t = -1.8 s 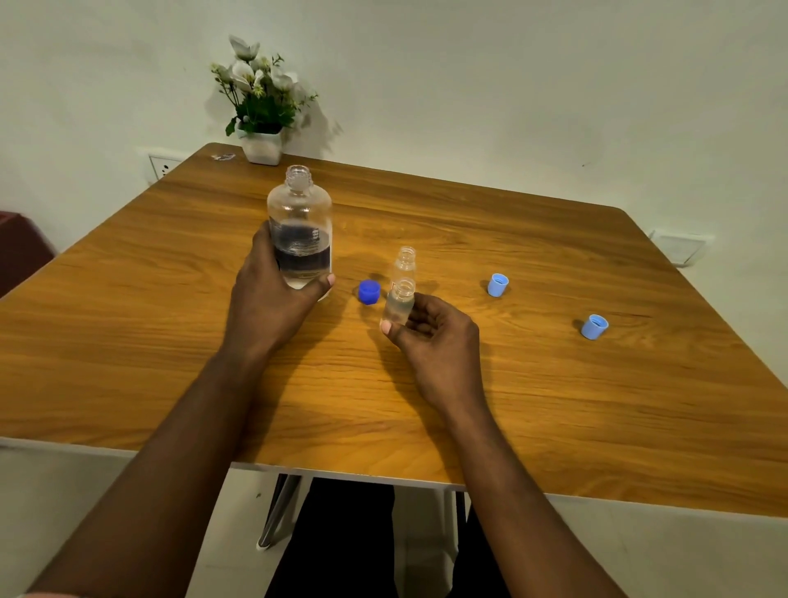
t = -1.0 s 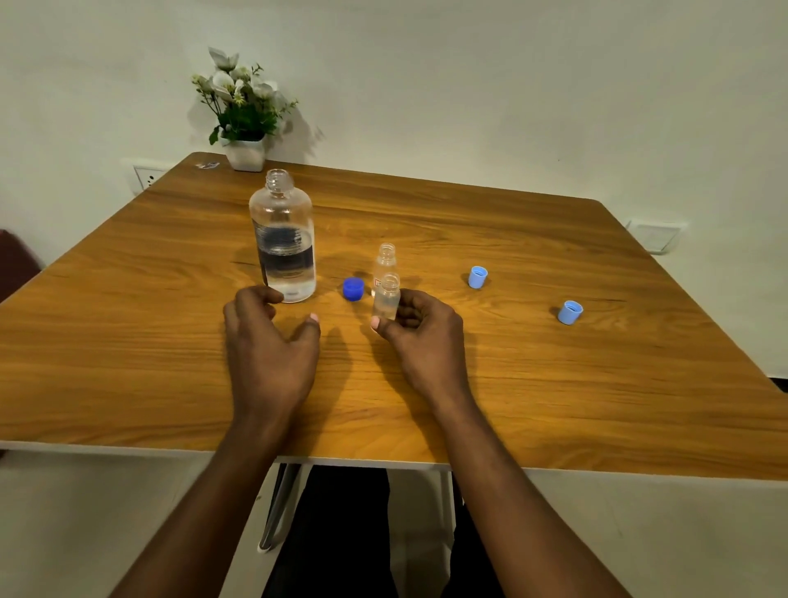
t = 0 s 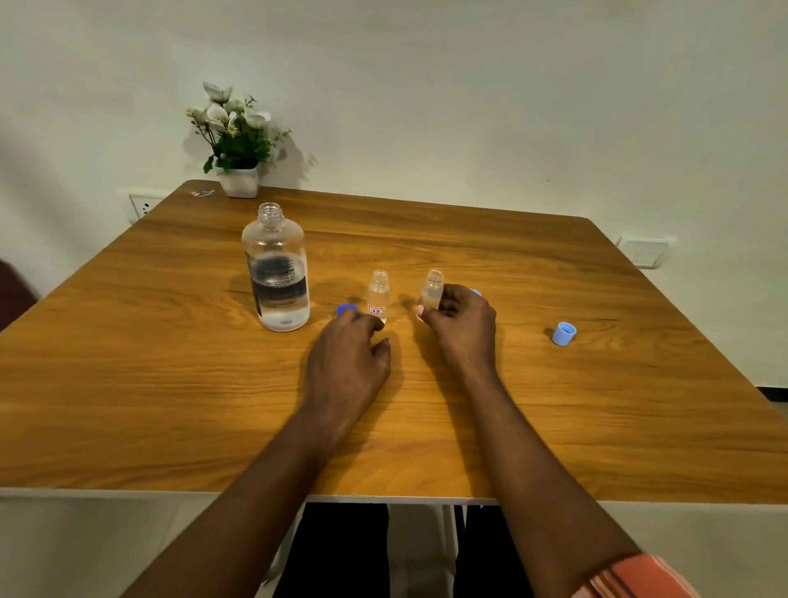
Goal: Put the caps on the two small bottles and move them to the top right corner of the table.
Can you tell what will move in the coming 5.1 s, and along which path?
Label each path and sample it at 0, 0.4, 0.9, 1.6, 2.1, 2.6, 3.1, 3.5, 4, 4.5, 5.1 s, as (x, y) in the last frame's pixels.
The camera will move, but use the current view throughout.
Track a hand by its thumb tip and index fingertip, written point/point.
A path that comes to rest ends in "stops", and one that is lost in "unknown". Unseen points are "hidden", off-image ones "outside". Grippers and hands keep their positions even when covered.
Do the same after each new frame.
small plain clear bottle: (432, 290) (432, 288) (433, 293) (433, 293) (435, 290) (444, 294) (458, 294) (464, 299) (467, 306) stops
light blue small cap: (475, 292) (475, 292) (475, 292) (475, 292) (471, 296) (475, 310) (489, 302) (493, 289) stops
left hand: (389, 333)/(381, 314) (398, 331)/(389, 313) (423, 339)/(416, 318) (452, 309)/(428, 298) (448, 293)/(435, 296) (454, 300)/(448, 311) (459, 306)/(448, 278) (462, 309)/(449, 275) (467, 312)/(456, 277) (472, 312)/(461, 279) (473, 314)/(463, 279)
right hand: (417, 307)/(428, 292) (419, 304)/(430, 289) (460, 316)/(471, 300) (472, 300)/(490, 282) (463, 298)/(476, 286) (470, 312)/(475, 298) (485, 308)/(494, 286) (496, 295)/(499, 268) (489, 289)/(496, 271) (495, 280)/(497, 282) (511, 283)/(505, 274)

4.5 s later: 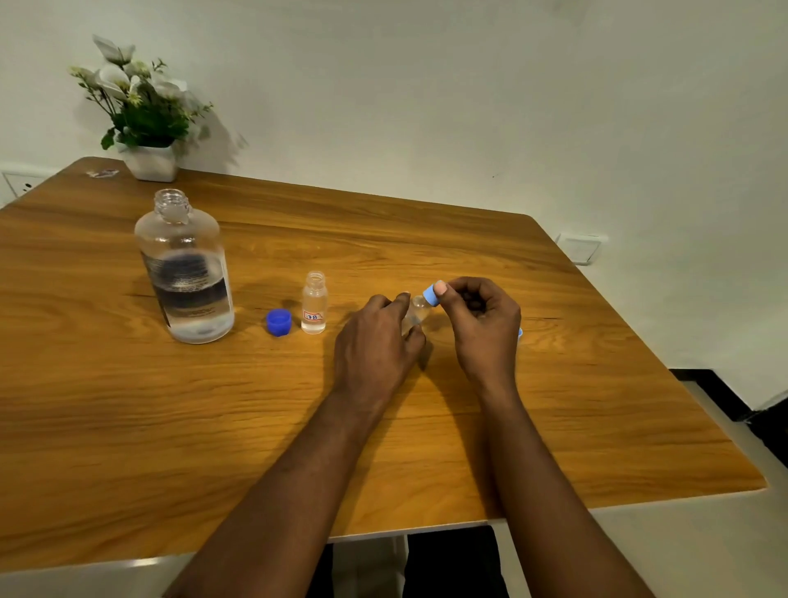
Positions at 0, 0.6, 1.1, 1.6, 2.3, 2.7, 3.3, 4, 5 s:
light blue small cap: (432, 295) (437, 294) (438, 294) (437, 295) (435, 295) (435, 295) (440, 294) (421, 280) (421, 272)
left hand: (419, 316)/(407, 280) (420, 318)/(409, 280) (421, 319)/(411, 283) (423, 319)/(414, 290) (424, 320)/(414, 288) (425, 321)/(414, 289) (418, 323)/(411, 316) (397, 320)/(391, 314) (403, 345)/(386, 318)
right hand: (442, 282)/(444, 284) (459, 285)/(453, 275) (454, 294)/(448, 279) (450, 293)/(452, 275) (448, 289)/(449, 279) (446, 289)/(447, 286) (444, 291)/(439, 273) (401, 314)/(405, 304) (489, 337)/(497, 326)

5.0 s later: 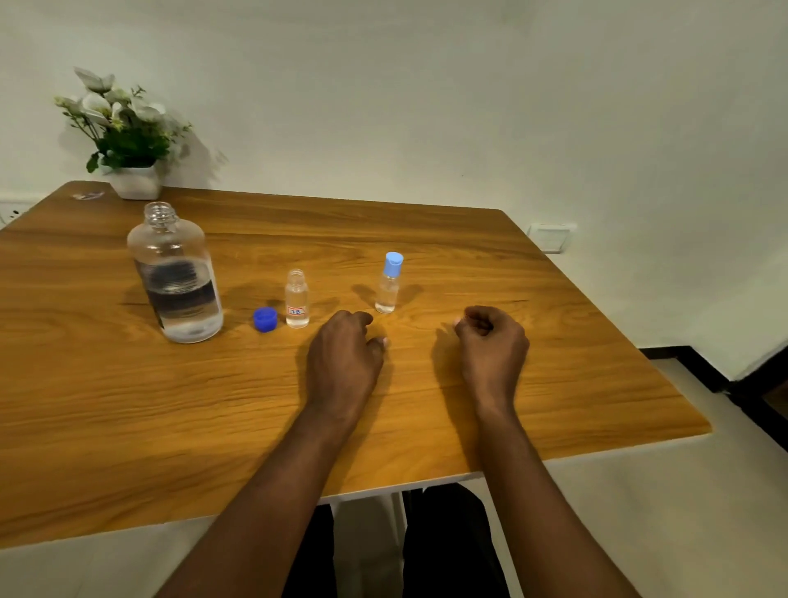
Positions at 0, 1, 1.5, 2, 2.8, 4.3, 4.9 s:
small clear bottle with label: (297, 298) (297, 298) (297, 298) (296, 301) (313, 304) (339, 315) (340, 316)
light blue small cap: hidden (450, 325) (347, 325) (328, 310) (348, 291) stops
left hand: (381, 332)/(365, 308) (383, 334)/(363, 314) (337, 340)/(320, 318) (314, 319)/(274, 293) (323, 311)/(315, 292) (342, 322)/(338, 292) (344, 324)/(340, 294)
right hand: (460, 318)/(466, 308) (438, 322)/(449, 318) (344, 333)/(352, 321) (331, 317)/(335, 302) (351, 298)/(351, 272) (373, 289)/(369, 269) (361, 283)/(368, 277)

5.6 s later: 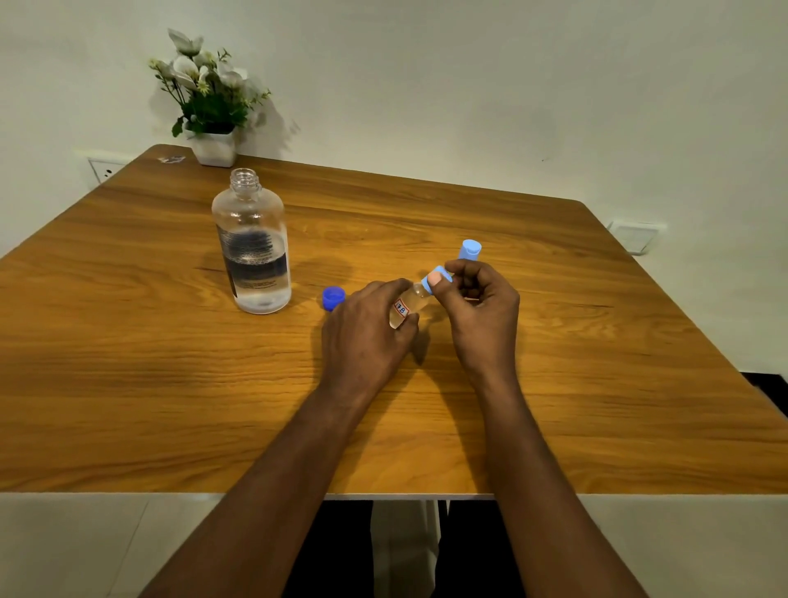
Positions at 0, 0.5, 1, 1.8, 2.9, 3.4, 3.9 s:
small clear bottle with label: (408, 303) (407, 304) (408, 305) (408, 306) (503, 301) (496, 287) (493, 283)
light blue small cap: (436, 279) (434, 281) (435, 280) (432, 279) (518, 275) (509, 260) (505, 255)
left hand: (411, 311)/(412, 282) (412, 312)/(412, 280) (413, 311)/(414, 281) (419, 313)/(415, 293) (452, 326)/(429, 274) (456, 312)/(432, 269) (454, 316)/(430, 268)
right hand: (434, 273)/(441, 265) (442, 271)/(446, 260) (448, 280)/(450, 256) (423, 281)/(453, 246) (495, 298)/(499, 290) (489, 282)/(492, 277) (500, 301)/(510, 297)

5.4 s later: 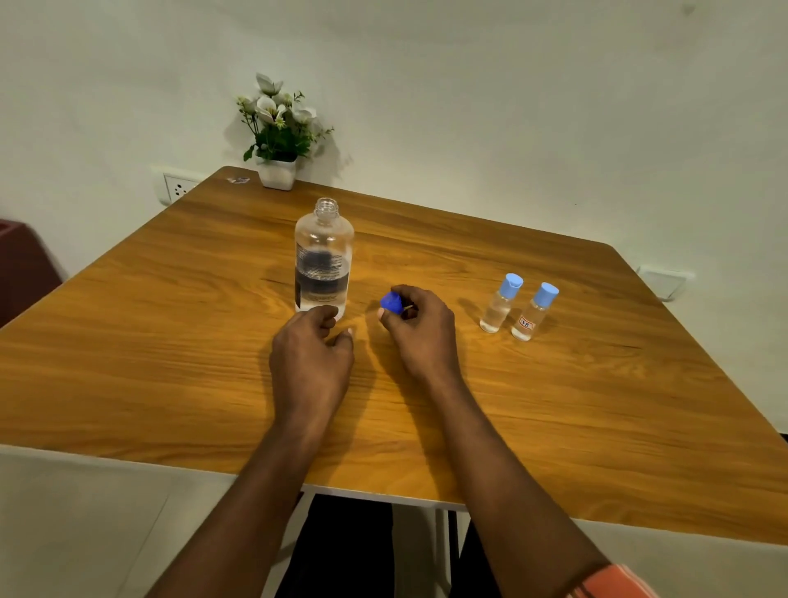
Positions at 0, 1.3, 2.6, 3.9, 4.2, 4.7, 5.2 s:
dark blue bottle cap: (392, 303) (333, 200) (336, 209) stops
left hand: (349, 329)/(330, 306) (345, 312)/(313, 281) (343, 311)/(312, 284) (342, 312)/(314, 282) (341, 331)/(285, 274) (403, 365)/(393, 341) (514, 361)/(507, 342)
right hand: (382, 312)/(394, 287) (315, 214)/(339, 203) (299, 187)/(331, 199) (282, 162)/(353, 186) (377, 155)/(384, 224) (444, 332)/(443, 327) (536, 343)/(560, 330)

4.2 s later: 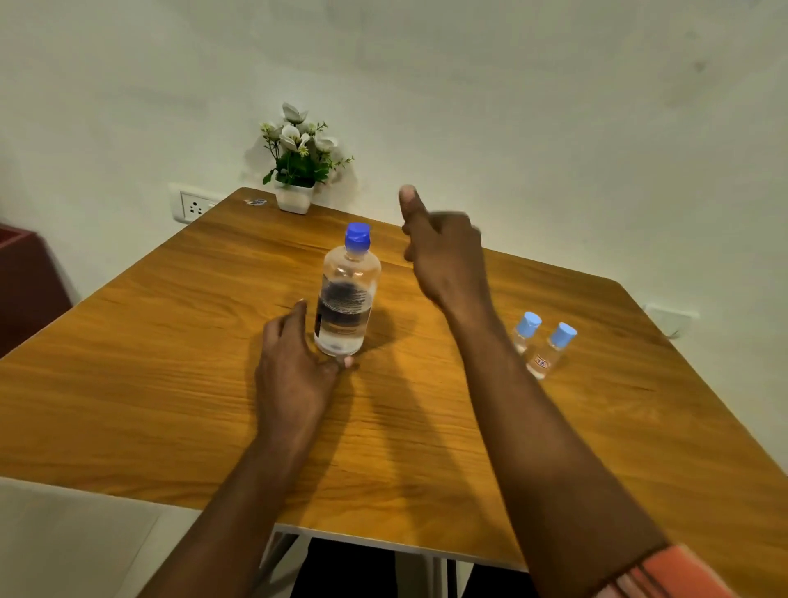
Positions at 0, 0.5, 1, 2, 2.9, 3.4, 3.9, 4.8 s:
small clear bottle with label: (545, 358) (545, 358) (545, 358) (638, 383) (633, 290) (620, 270) stops
light blue small cap: (563, 335) (563, 335) (563, 335) (669, 366) (649, 276) (633, 259) stops
left hand: (355, 357)/(301, 298) (418, 395)/(408, 370) (529, 394)/(520, 373) (588, 402)/(581, 373) (602, 301)/(591, 293) (597, 282)/(584, 274) (602, 280)/(588, 273) (601, 396)/(608, 389)
right hand: (403, 187)/(404, 253) (459, 361)/(457, 356) (550, 374)/(573, 361) (607, 387)/(616, 382) (610, 292)/(617, 292) (596, 274)/(609, 272) (601, 280)/(619, 277) (607, 374)/(607, 362)

